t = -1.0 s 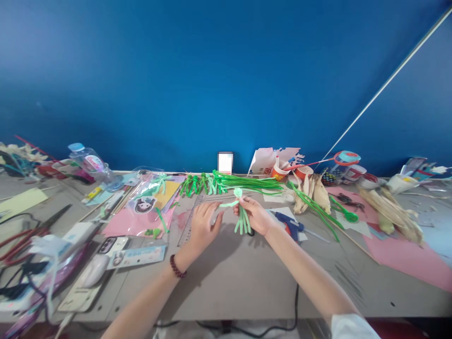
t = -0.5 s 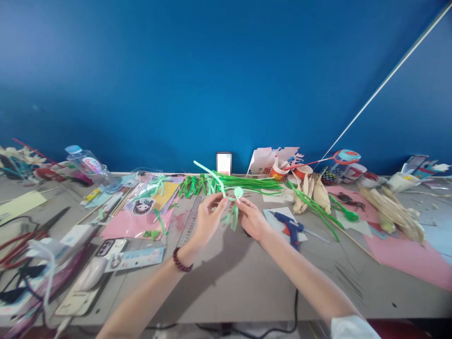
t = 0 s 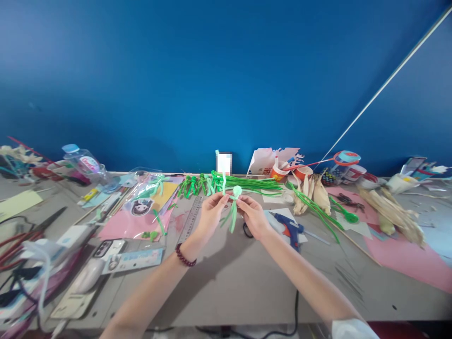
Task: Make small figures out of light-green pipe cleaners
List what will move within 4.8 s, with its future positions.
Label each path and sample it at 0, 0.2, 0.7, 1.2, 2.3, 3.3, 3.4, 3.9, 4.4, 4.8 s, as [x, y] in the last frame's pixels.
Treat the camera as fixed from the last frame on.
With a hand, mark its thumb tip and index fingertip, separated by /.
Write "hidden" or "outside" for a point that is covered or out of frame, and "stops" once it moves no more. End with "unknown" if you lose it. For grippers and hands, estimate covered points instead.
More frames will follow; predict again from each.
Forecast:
light-green pipe cleaner figure: [234, 202] [235, 203] [235, 204] [229, 197] [219, 226] [231, 234] stops
small black-handled scissors: [248, 230] [248, 230] [248, 230] [248, 230] [249, 228] [242, 239] [242, 239] [242, 243] stops
light-green pipe cleaner strand: [222, 173] [213, 170] [226, 177] [222, 174] [239, 186] [247, 199] [250, 202] [250, 203] [248, 205] [246, 206]
left hand: [230, 197]/[232, 197] [231, 197]/[231, 198] [235, 202]/[233, 204] [227, 194]/[227, 197] [218, 215]/[221, 222] [229, 224]/[231, 235] [229, 224]/[231, 235] [231, 226]/[230, 236] [231, 225]/[231, 239] [232, 226]/[232, 239]
right hand: [238, 201]/[238, 199] [236, 201]/[236, 200] [235, 202]/[235, 205] [243, 210]/[245, 212] [248, 229]/[254, 227] [237, 241]/[244, 241] [236, 241]/[246, 244] [234, 243]/[245, 246] [234, 243]/[237, 249] [234, 244]/[236, 249]

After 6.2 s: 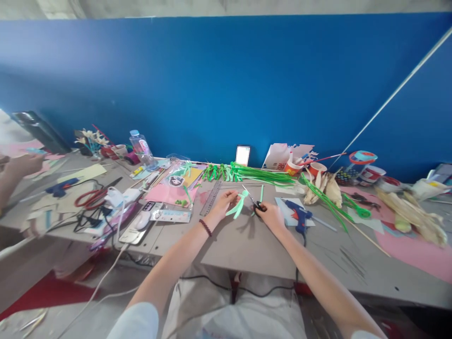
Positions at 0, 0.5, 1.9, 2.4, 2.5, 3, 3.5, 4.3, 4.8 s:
light-green pipe cleaner figure: [240, 202] [249, 199] [251, 209] [251, 209] [250, 209] [253, 207] [254, 206] [252, 207] [240, 196]
small black-handled scissors: [256, 205] [258, 208] hidden hidden hidden [255, 188] stops
left hand: [239, 192]/[237, 194] [243, 195]/[241, 193] [249, 204]/[251, 203] [249, 204]/[251, 206] [249, 204]/[251, 205] [248, 201]/[250, 202] [246, 199]/[246, 199] [252, 204]/[250, 202] [242, 193]/[241, 198]
right hand: [255, 208]/[259, 211] [255, 211]/[255, 211] [251, 208]/[251, 211] [251, 206]/[251, 213] [251, 205]/[251, 212] [253, 204]/[254, 210] [254, 203]/[255, 209] [253, 204]/[253, 208] [264, 195]/[262, 198]

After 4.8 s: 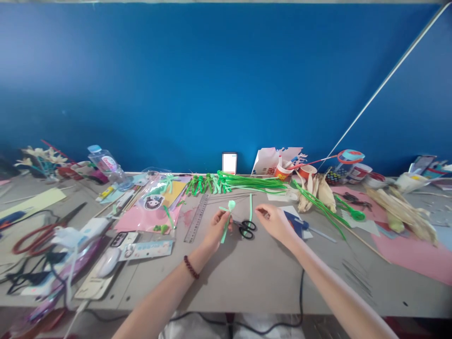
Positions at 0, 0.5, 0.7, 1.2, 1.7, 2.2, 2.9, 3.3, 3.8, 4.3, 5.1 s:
light-green pipe cleaner strand: [251, 207] [251, 204] [253, 187] [254, 203] [256, 195] [241, 201] hidden hidden hidden hidden hidden
left hand: [231, 212]/[230, 217] [232, 215]/[229, 214] [232, 216]/[228, 213] [230, 213]/[230, 213] [232, 213]/[231, 212] [231, 216]/[228, 215] [231, 217]/[226, 214] [230, 213]/[227, 211] [227, 210]/[225, 210] [226, 211]/[228, 207] [228, 212]/[228, 211]
right hand: [256, 211]/[254, 213] [252, 202]/[252, 205] [255, 187]/[254, 189] [254, 186]/[255, 188] [251, 186]/[251, 188] [245, 202]/[244, 205] [239, 210]/[238, 213] [240, 209]/[240, 212] stops

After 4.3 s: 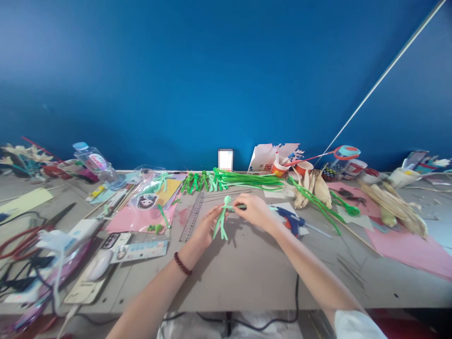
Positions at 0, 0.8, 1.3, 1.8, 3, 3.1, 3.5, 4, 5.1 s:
light-green pipe cleaner figure: [224, 213] [225, 214] [224, 214] [224, 213] [223, 218] [223, 218] [224, 220] [224, 224] [225, 224]
left hand: [222, 209]/[224, 205] [224, 211]/[224, 209] [225, 211]/[226, 212] [224, 210]/[223, 215] [225, 211]/[228, 216] [226, 211]/[229, 216] [227, 214]/[228, 219] [229, 218]/[228, 223] [227, 218]/[230, 223]
right hand: [236, 207]/[233, 209] [238, 206]/[233, 209] [229, 210]/[229, 212] [229, 210]/[229, 213] [228, 210]/[228, 214] [228, 210]/[228, 215] [229, 213]/[229, 215] [230, 219]/[229, 219] [231, 216]/[229, 217]

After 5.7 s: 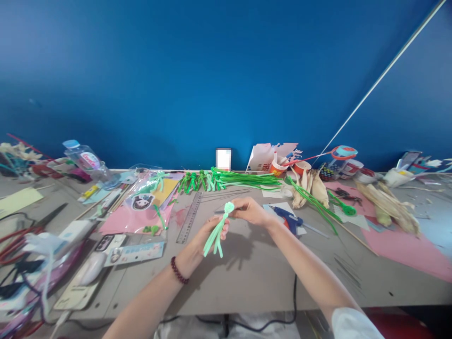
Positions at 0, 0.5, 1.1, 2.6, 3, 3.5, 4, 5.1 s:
light-green pipe cleaner figure: [222, 223] [222, 222] [232, 220] [216, 207] [218, 209] [217, 210] [223, 217] [218, 209]
left hand: [226, 217]/[226, 223] [224, 215]/[229, 221] [232, 221]/[230, 227] [213, 206]/[217, 205] [214, 205]/[215, 204] [215, 206]/[214, 205] [224, 213]/[224, 214] [218, 209]/[216, 211]
right hand: [229, 215]/[227, 218] [229, 214]/[229, 218] [233, 210]/[231, 211] [225, 207]/[221, 210] [226, 205]/[222, 208] [225, 207]/[221, 209] [228, 205]/[227, 205] [224, 213]/[224, 218]

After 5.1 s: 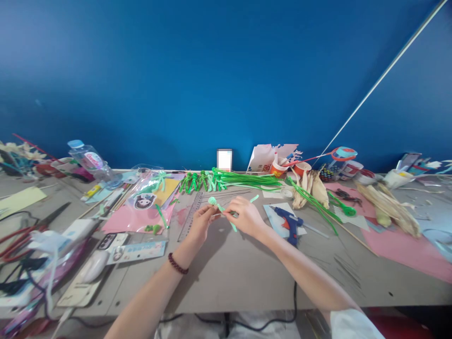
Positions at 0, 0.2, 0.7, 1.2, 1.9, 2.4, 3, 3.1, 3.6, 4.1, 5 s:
light-green pipe cleaner figure: [220, 208] [220, 210] [222, 211] [223, 212] [227, 208] [227, 209] [228, 209] [228, 209] [230, 207] [236, 201] [226, 194]
light-green pipe cleaner strand: [254, 199] [257, 199] [260, 202] [264, 204] hidden hidden hidden hidden hidden hidden hidden
left hand: [219, 208]/[217, 211] [218, 208]/[216, 210] [219, 207]/[219, 211] [220, 210]/[219, 211] [223, 215]/[226, 215] [222, 216]/[228, 215] [222, 217]/[228, 217] [222, 217]/[228, 217] [225, 215]/[230, 212] [235, 207]/[241, 205] [227, 194]/[226, 197]
right hand: [225, 212]/[225, 217] [227, 210]/[229, 214] [231, 206]/[230, 209] [231, 206]/[231, 209] [233, 206]/[230, 206] [233, 207]/[230, 207] [233, 207]/[230, 209] [233, 207]/[230, 209] [235, 206]/[231, 207] [243, 198]/[241, 200] [233, 200]/[229, 201]

